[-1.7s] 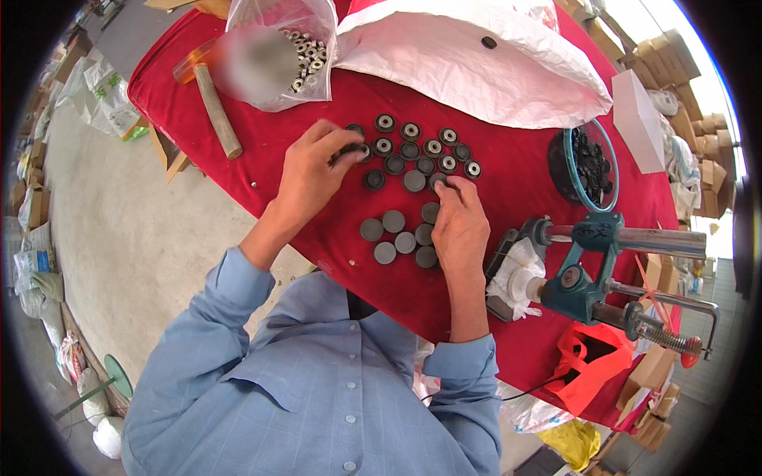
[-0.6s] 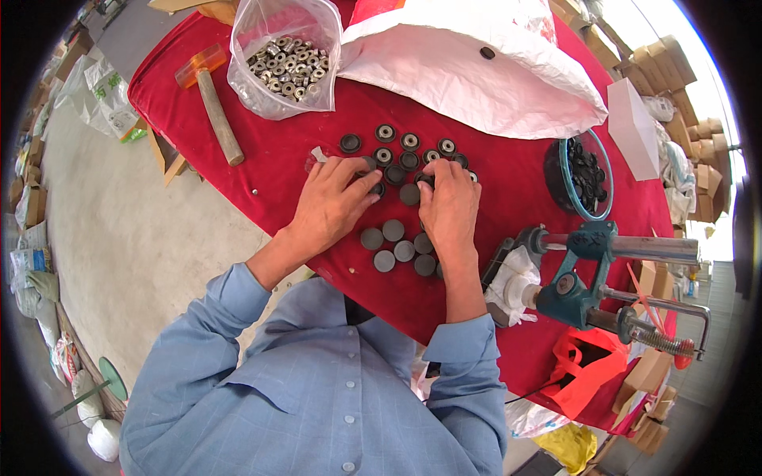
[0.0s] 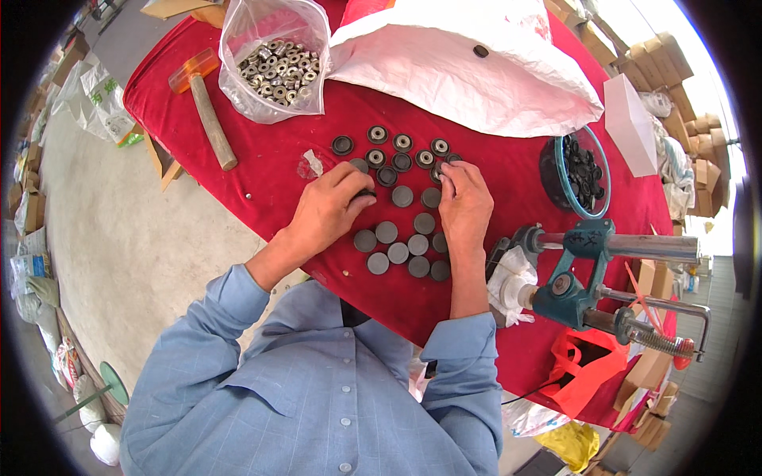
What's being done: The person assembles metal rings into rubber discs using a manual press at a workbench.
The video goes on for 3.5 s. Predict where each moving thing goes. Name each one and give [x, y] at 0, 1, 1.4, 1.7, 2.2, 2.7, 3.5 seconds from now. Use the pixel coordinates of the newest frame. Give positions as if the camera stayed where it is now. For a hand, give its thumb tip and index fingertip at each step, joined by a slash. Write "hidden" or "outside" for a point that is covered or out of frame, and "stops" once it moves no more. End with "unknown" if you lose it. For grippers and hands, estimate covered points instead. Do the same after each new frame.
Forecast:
dark rubber disc: hidden hidden [361, 143] [372, 156] [377, 158] stops
left hand: [372, 205]/[371, 188] [378, 189]/[392, 177] [364, 158]/[366, 135] [369, 165]/[375, 151] [365, 185]/[380, 162] [365, 175]/[371, 147] [361, 133]/[364, 118]
right hand: [447, 178]/[447, 165] [429, 170]/[429, 151] [409, 170]/[409, 152] [403, 172]/[401, 156] [415, 171]/[423, 158] [471, 183]/[474, 173] [471, 171]/[480, 156]

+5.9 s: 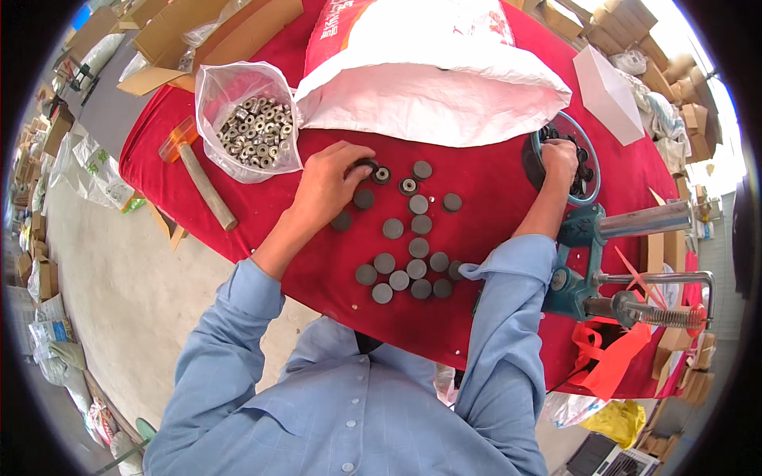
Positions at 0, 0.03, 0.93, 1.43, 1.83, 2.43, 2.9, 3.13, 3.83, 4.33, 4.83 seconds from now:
dark rubber disc: [442, 288] [442, 288] [442, 288] [442, 288] [442, 288] [442, 288] [442, 288] [442, 288] [442, 288] [440, 285] [443, 262]
dark rubber disc: [439, 261] [439, 261] [439, 261] [439, 261] [439, 261] [439, 261] [439, 261] [439, 261] [439, 261] [439, 261] [425, 255]
dark rubber disc: [456, 270] [456, 270] [456, 270] [456, 270] [456, 270] [456, 270] [456, 270] [456, 270] [455, 269] [455, 268] [445, 243]
dark rubber disc: [420, 224] [420, 224] [420, 224] [420, 224] [420, 224] [420, 224] [420, 224] [420, 224] [420, 224] [438, 243] [428, 238]
dark rubber disc: [418, 205] [418, 205] [418, 205] [418, 205] [418, 205] [418, 205] [418, 205] [418, 205] [418, 205] [436, 226] [443, 223]
dark rubber disc: [421, 170] [421, 170] [421, 170] [421, 170] [421, 170] [421, 170] [423, 170] [418, 169] [418, 169] [437, 173] [446, 184]
dark rubber disc: [408, 186] [408, 186] [409, 183] [408, 182] [410, 182] [410, 183] [412, 185] [412, 185] [412, 185] [436, 190] [443, 201]
dark rubber disc: [381, 175] [381, 175] [385, 180] [387, 182] [387, 183] [388, 182] [393, 187] [391, 193] [394, 195] [424, 204] [427, 210]
dark rubber disc: hidden hidden hidden [357, 171] [357, 171] [357, 171] hidden hidden hidden [408, 183] [411, 193]
left hand: [367, 175]/[368, 159] [369, 170]/[371, 154] [384, 212]/[385, 177] [384, 219]/[386, 180] [385, 218]/[386, 181] [381, 218]/[386, 178] [394, 204]/[386, 159] [396, 208]/[390, 162] [399, 211]/[393, 164] [426, 213]/[435, 168] [363, 247]/[364, 200]
right hand: [548, 146]/[551, 141] [549, 147]/[553, 142] [417, 185]/[417, 173] [407, 194]/[410, 180] [412, 197]/[415, 181] [414, 203]/[418, 192] [443, 176]/[437, 156] [468, 209]/[463, 179] [449, 219]/[447, 195] [432, 300]/[470, 261] [452, 281]/[471, 250]

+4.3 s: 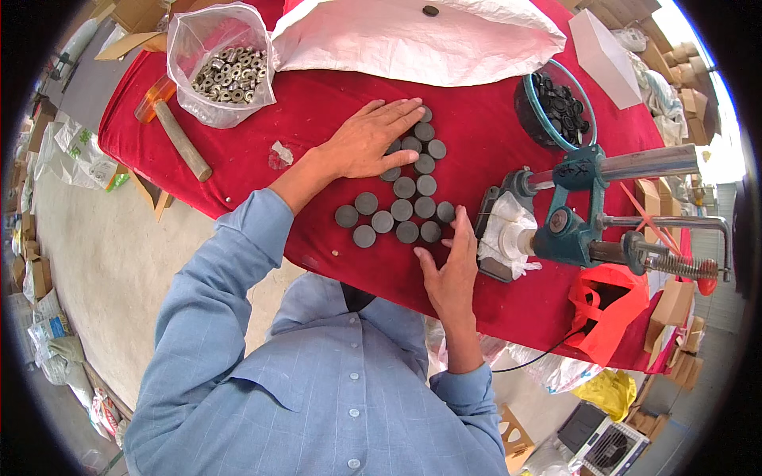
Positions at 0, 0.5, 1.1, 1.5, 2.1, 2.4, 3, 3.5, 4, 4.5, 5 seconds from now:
dark rubber disc: [346, 215] [346, 215] [346, 215] [346, 215] [346, 210] [354, 177] stops
dark rubber disc: [366, 203] [366, 203] [366, 203] [366, 203] [366, 203] [373, 190] stops
dark rubber disc: [364, 236] [364, 236] [364, 236] [354, 238] [354, 232] [354, 201] stops
dark rubber disc: [401, 209] [394, 210] [390, 210] [390, 210] [390, 210] [387, 208] stops
dark rubber disc: [407, 232] [407, 232] [407, 232] [407, 232] [407, 230] [409, 212] stops
dark rubber disc: [430, 231] [433, 206] [429, 209] [429, 209] [429, 209] [430, 204] stops
dark rubber disc: [425, 207] [413, 198] [409, 198] [409, 198] [409, 198] [413, 191] stops
dark rubber disc: [445, 212] [434, 185] stops
dark rubber disc: [426, 184] [414, 177] [413, 171] stops
left hand: [413, 155]/[423, 109] [345, 189]/[345, 139] [353, 263]/[367, 234] [349, 253]/[357, 223] [355, 247]/[351, 207] [360, 215]/[353, 175] [351, 235]/[358, 205] [364, 268]/[379, 238] [357, 253]/[371, 212] [359, 239]/[364, 195] [346, 223]/[344, 175]
right hand: [421, 248]/[462, 206] [443, 228]/[462, 193] [438, 239]/[443, 197] [438, 229]/[434, 187] [403, 247]/[431, 214] [400, 231]/[426, 202] [419, 253]/[424, 219] [410, 252]/[411, 218] [409, 247]/[418, 217] [407, 249]/[413, 223] [406, 248]/[409, 227]

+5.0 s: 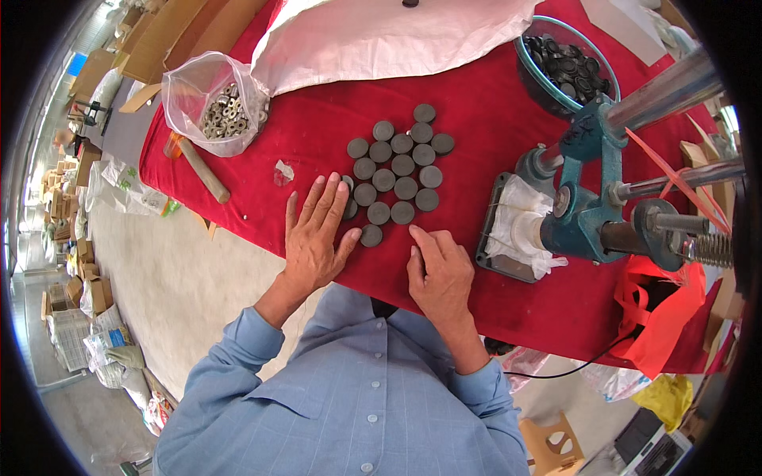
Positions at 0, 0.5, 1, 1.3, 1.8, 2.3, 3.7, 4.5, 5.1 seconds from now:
dark rubber disc: [366, 194] [366, 194] [371, 189] hidden hidden hidden [353, 210] stops
dark rubber disc: [370, 236] [370, 236] [368, 218] [360, 227] stops
dark rubber disc: [383, 180] [383, 180] [388, 174] [387, 174] [387, 174] [387, 174] [387, 174] [399, 185] [388, 193]
dark rubber disc: [426, 200] [426, 200] [426, 200] [426, 200] [426, 200] [426, 200] [426, 200] [436, 210] [431, 218]
dark rubber disc: [364, 168] [364, 168] [365, 165] hidden hidden hidden [349, 182] stops
dark rubber disc: [442, 144] [442, 144] [442, 144] [442, 144] [442, 144] [442, 144] [444, 138] [426, 137] [426, 137]
dark rubber disc: [424, 113] [424, 113] [424, 113] [424, 113] [424, 113] [424, 113] [424, 113] [398, 125] [382, 133]
dark rubber disc: [421, 132] [421, 132] [421, 132] [421, 132] [421, 132] [421, 132] [421, 132] [399, 143] [384, 153]
dark rubber disc: [401, 143] [401, 143] [401, 143] [401, 143] [401, 143] [401, 143] [401, 143] [402, 165] [398, 170]
left hand: [354, 230]/[344, 183] [353, 230]/[346, 179] [385, 228]/[352, 163] [395, 201]/[380, 146] [399, 177]/[387, 129] [406, 169]/[395, 120] [339, 130]/[333, 103] [401, 145]/[403, 112] [339, 233]/[329, 195]
right hand: [415, 250]/[415, 228] [418, 247]/[422, 220] [428, 228]/[444, 188] [439, 229]/[447, 195] [440, 230]/[447, 196] [436, 230]/[441, 199] [455, 148]/[464, 123] [451, 211]/[464, 179] [455, 223]/[447, 183]

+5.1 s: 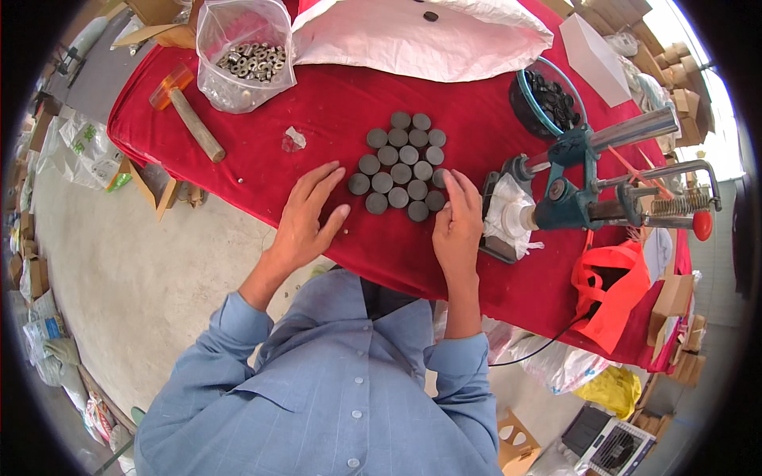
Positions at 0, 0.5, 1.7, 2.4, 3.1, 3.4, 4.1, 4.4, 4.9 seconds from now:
dark rubber disc: [418, 211] [418, 211] [418, 211] [428, 202] [478, 220] stops
dark rubber disc: [401, 173] [401, 173] [401, 173] [407, 164] [402, 163] [402, 168] [401, 183] [418, 188] [418, 188]
dark rubber disc: [436, 200] [436, 200] [417, 192] [436, 195] [433, 193] [429, 206] stops
dark rubber disc: [441, 177] [437, 179] [422, 172] [443, 176] [441, 176] [445, 192] [450, 197] stops
dark rubber disc: [387, 155] [387, 155] [387, 155] [401, 147] hidden hidden hidden hidden hidden
dark rubber disc: [423, 170] [423, 170] [410, 156] [428, 162] [428, 162] [429, 184] stops
dark rubber disc: [435, 156] [435, 156] [419, 140] [452, 174] stops
dark rubber disc: [420, 121] [420, 121] [420, 121] [420, 121] [426, 113] [434, 121] [450, 142] stops
left hand: [343, 207]/[339, 169] [339, 208]/[335, 179] [343, 211]/[338, 181] [389, 199]/[377, 139] [416, 131]/[421, 98] [444, 172]/[458, 148] [389, 223]/[370, 153] [394, 220]/[385, 160] [401, 247]/[403, 219]
right hand: [448, 210]/[449, 173] [443, 199]/[438, 170] [435, 168]/[428, 143] [422, 218]/[453, 183] [431, 219]/[454, 185] [436, 218]/[457, 184] [438, 261]/[457, 229] stops

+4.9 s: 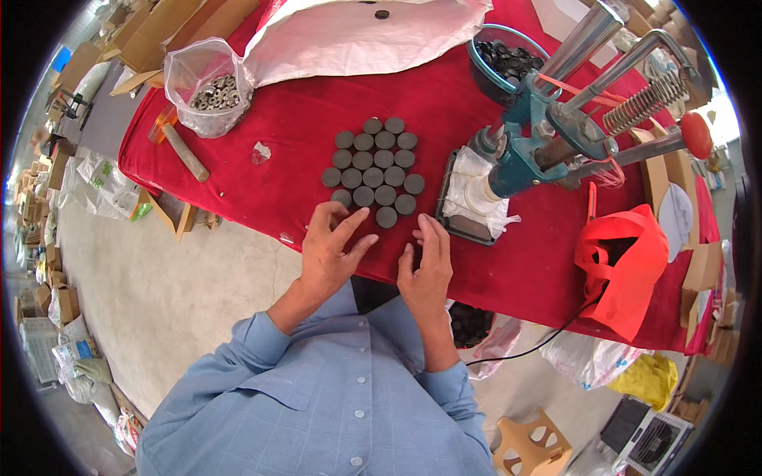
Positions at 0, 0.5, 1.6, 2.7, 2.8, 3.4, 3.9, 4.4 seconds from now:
press lever with red knob: [643, 151] [643, 151] [637, 177] [623, 208] [622, 208] [566, 261] [615, 230] [586, 251]
dark rubber disc: [386, 217] [410, 227] [464, 194] [467, 193] [476, 195] [509, 196] stops
dark rubber disc: [405, 203] [405, 203] hidden [450, 199] [459, 198] hidden hidden hidden
dark rubber disc: [413, 183] [413, 183] [413, 183] [413, 183] [413, 183] [411, 183] [464, 194] hidden
left hand: [370, 240]/[364, 211] [415, 241]/[408, 214] [464, 213]/[462, 180] [471, 205]/[465, 167] [480, 210]/[474, 169] [412, 201]/[422, 179] [466, 209]/[465, 168] [445, 185]/[441, 160]
right hand: [412, 247]/[422, 214] [442, 269]/[453, 237] [700, 157]/[689, 122] [688, 220]/[677, 199] [693, 226]/[681, 194] [534, 351]/[552, 334] [660, 273]/[661, 252] [585, 334]/[595, 316]

